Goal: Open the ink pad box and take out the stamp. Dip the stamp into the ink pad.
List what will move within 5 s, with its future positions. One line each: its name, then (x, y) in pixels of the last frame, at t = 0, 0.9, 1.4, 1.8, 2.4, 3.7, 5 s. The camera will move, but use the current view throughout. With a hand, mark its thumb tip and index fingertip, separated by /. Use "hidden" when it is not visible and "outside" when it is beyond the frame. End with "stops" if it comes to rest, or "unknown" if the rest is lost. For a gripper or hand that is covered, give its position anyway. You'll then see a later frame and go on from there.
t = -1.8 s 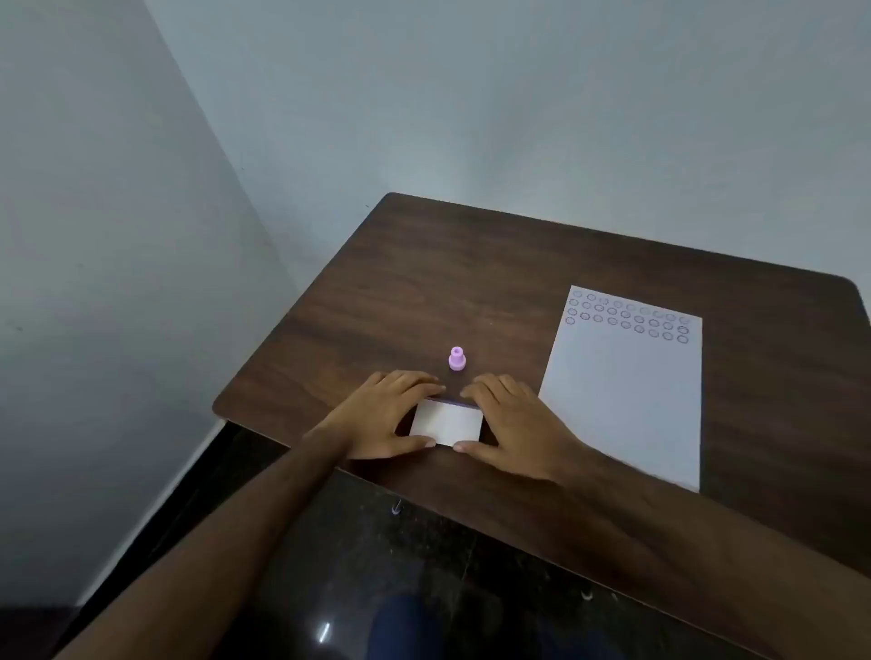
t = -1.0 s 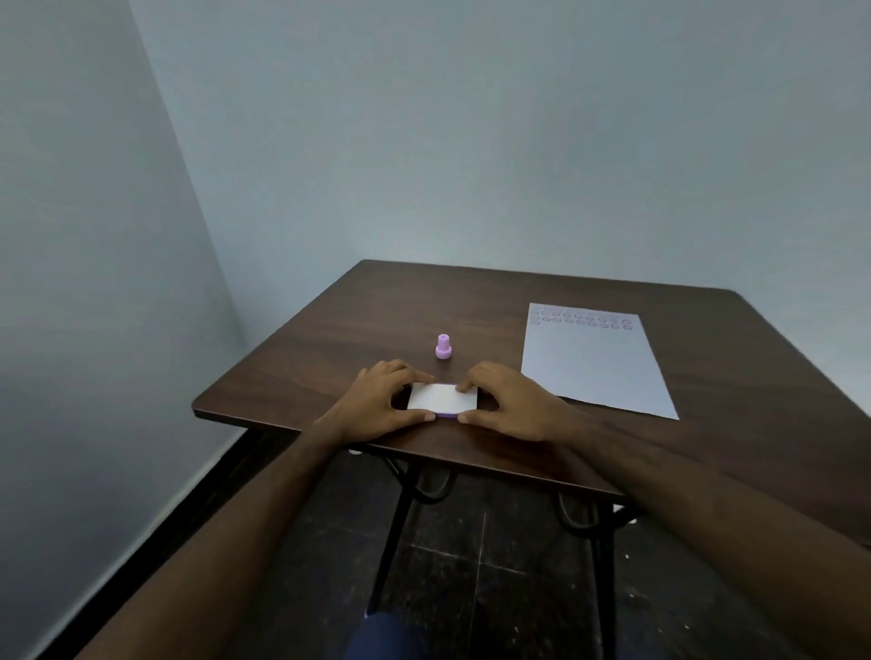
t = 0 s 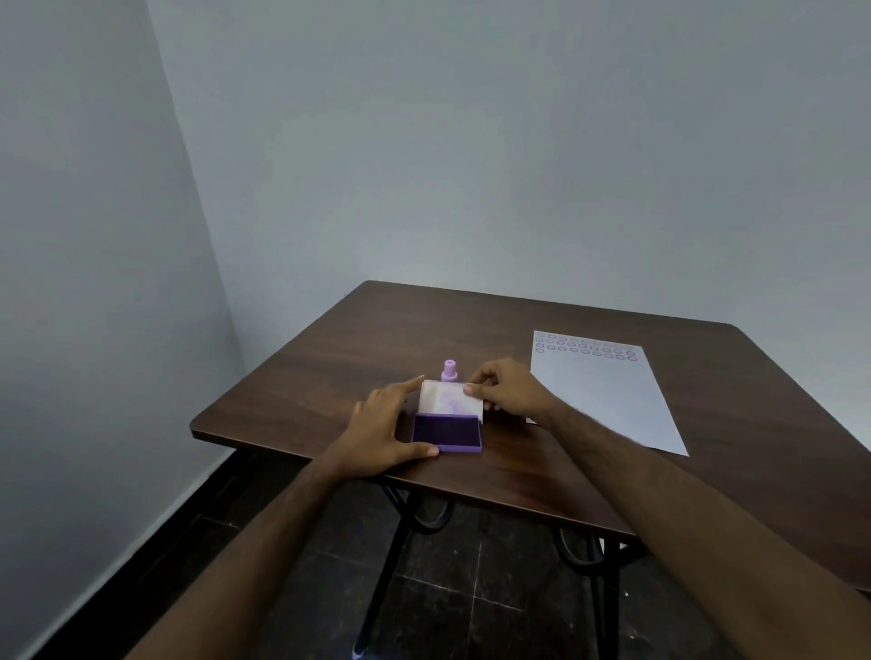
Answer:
small pink stamp: (449, 370) (446, 369) (431, 382) (433, 379) (462, 392) (454, 425) (453, 429)
round pink stamp cap: (449, 378) (445, 380) (421, 382) (406, 381) (396, 396) hidden hidden
left hand: (437, 446)/(423, 377) (414, 386)/(419, 374) (422, 390)/(420, 372) (411, 390)/(404, 381) (402, 391)/(390, 396) (438, 450)/(429, 417) (438, 449)/(425, 420)
right hand: (468, 389)/(470, 393) (440, 372)/(448, 368) (428, 388)/(431, 379) (433, 385)/(435, 374) (460, 395)/(463, 387) (452, 426)/(450, 422) (451, 434)/(444, 429)

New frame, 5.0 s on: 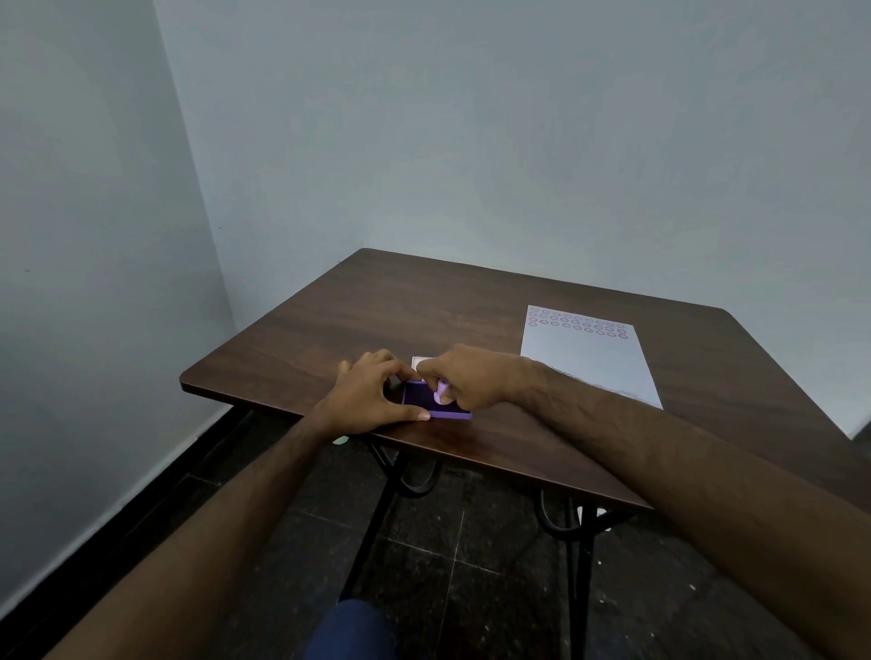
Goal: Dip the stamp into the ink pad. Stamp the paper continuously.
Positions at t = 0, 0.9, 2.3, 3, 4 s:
small pink stamp: (442, 392) (508, 343) (743, 406) (636, 386) (601, 418)
white paper sheet with stamp marks: (588, 354) (588, 354) (688, 438) (675, 432) (671, 435)
left hand: (426, 411)/(415, 383) (428, 391)/(421, 375) (583, 416)/(584, 407) (567, 422)/(578, 417) (564, 419)/(573, 403)
right hand: (440, 397)/(434, 391) (509, 349)/(512, 341) (752, 409)/(735, 411) (642, 387)/(629, 382) (598, 420)/(594, 418)

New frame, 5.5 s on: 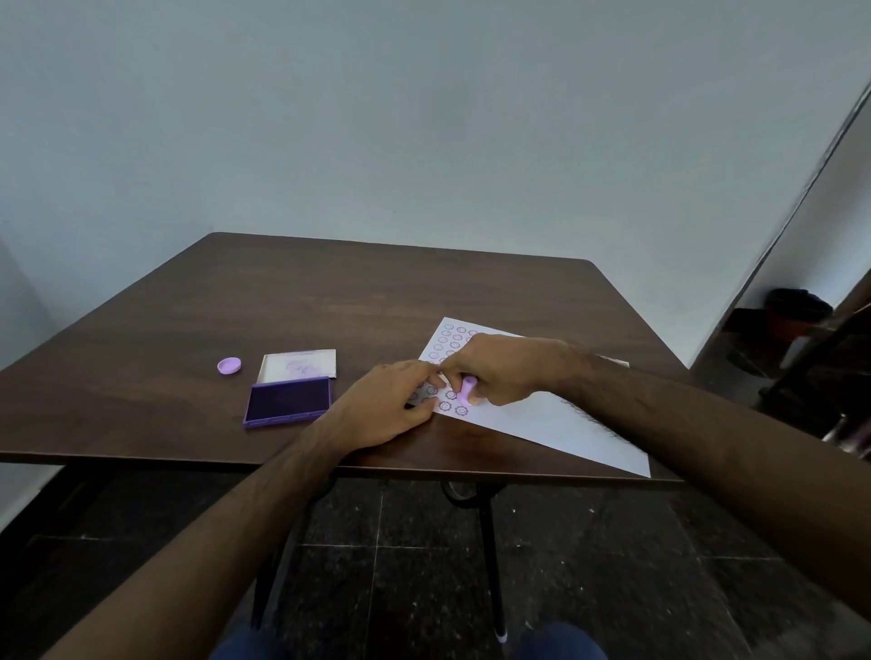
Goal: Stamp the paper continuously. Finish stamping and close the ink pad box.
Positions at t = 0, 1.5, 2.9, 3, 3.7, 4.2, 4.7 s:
small pink stamp: (467, 389) (467, 389) (501, 343) (496, 335) (330, 341) (339, 333) (370, 337)
round pink stamp cap: (229, 365) (229, 365) (229, 365) (229, 365) (228, 365) (246, 352) (348, 346)
left hand: (436, 399)/(440, 380) (436, 401)/(441, 380) (435, 400)/(445, 379) (428, 390)/(437, 369) (233, 371)/(215, 343) (260, 357)/(253, 347) (363, 365)/(354, 337)
right hand: (471, 392)/(463, 387) (466, 393)/(462, 386) (504, 345)/(493, 342) (498, 338)/(487, 336) (339, 338)/(327, 347) (348, 330)/(337, 336) (369, 340)/(365, 332)

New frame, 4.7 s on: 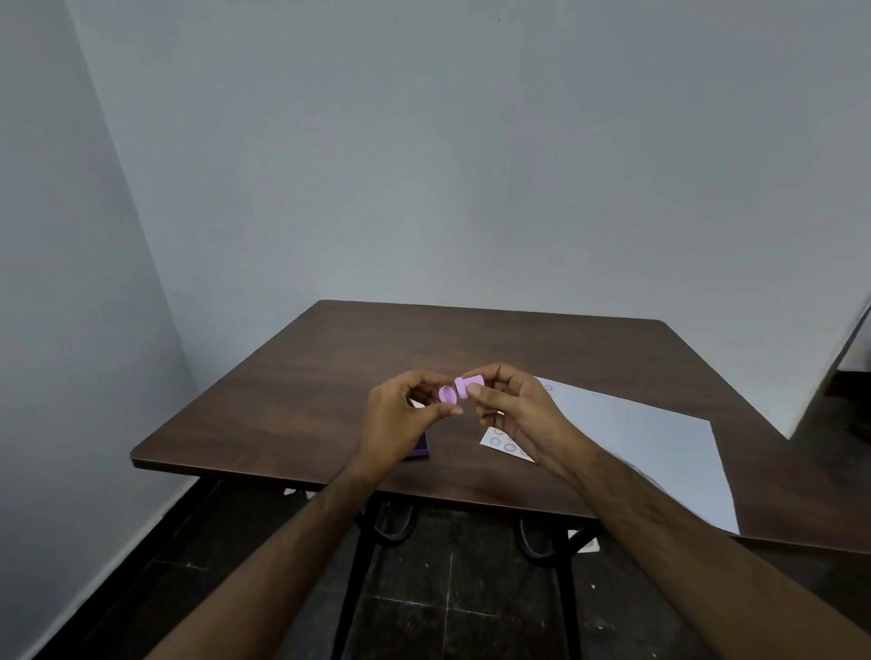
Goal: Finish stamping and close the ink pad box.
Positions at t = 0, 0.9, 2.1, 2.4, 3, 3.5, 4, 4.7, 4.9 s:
white ink pad lid: (402, 412) (402, 412) (402, 412) (396, 409) (395, 382) (387, 398) (391, 409) (393, 435) (393, 439)
small pink stamp: (470, 386) (440, 379) (326, 398) stops
round pink stamp cap: (448, 395) (429, 383) hidden hidden hidden hidden hidden (328, 411) (328, 411)
left hand: (460, 410)/(453, 387) (445, 391)/(438, 373) (359, 403)/(368, 386) (363, 400)/(366, 388) (359, 392)/(354, 365) (351, 410)/(356, 398) (353, 418)/(359, 412) (363, 449)/(368, 427) (366, 453)/(367, 433)
right hand: (467, 389)/(463, 383) (440, 384)/(440, 372) (453, 395)/(439, 400) (439, 409)/(432, 415) (428, 389)/(435, 378) (420, 396)/(420, 398) (429, 410)/(429, 415) (434, 444)/(420, 426) (435, 449)/(418, 428)

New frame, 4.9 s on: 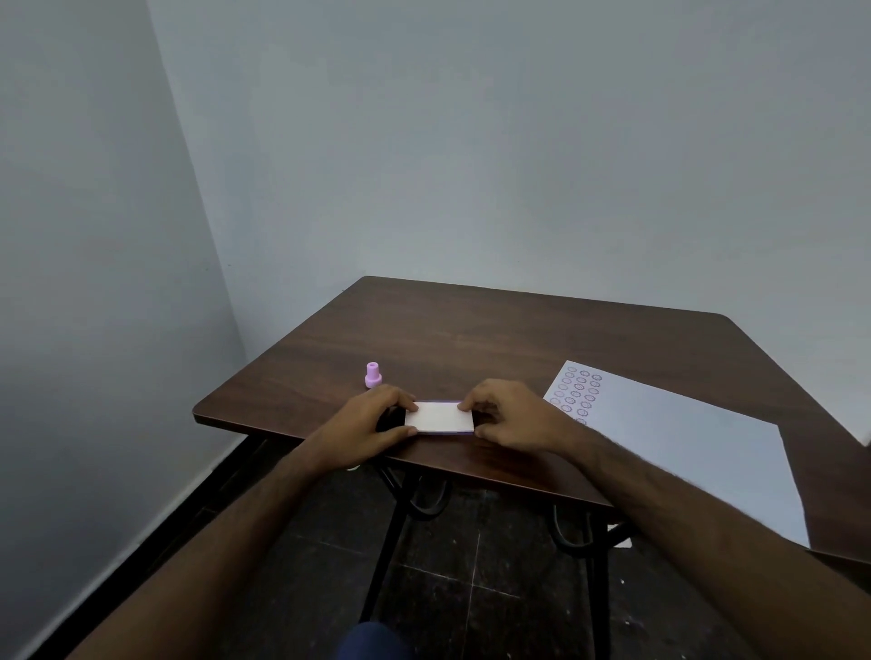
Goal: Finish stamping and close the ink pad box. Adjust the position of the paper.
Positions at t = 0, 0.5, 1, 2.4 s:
white paper sheet with stamp marks: (670, 444) (670, 444) (670, 444) (584, 384)
left hand: (412, 427)/(412, 408) (414, 425)/(413, 411) (460, 410)/(455, 394) (551, 399)/(539, 372)
right hand: (480, 430)/(463, 408) (469, 431)/(465, 405) (534, 399)/(527, 377) (584, 408)/(592, 382)

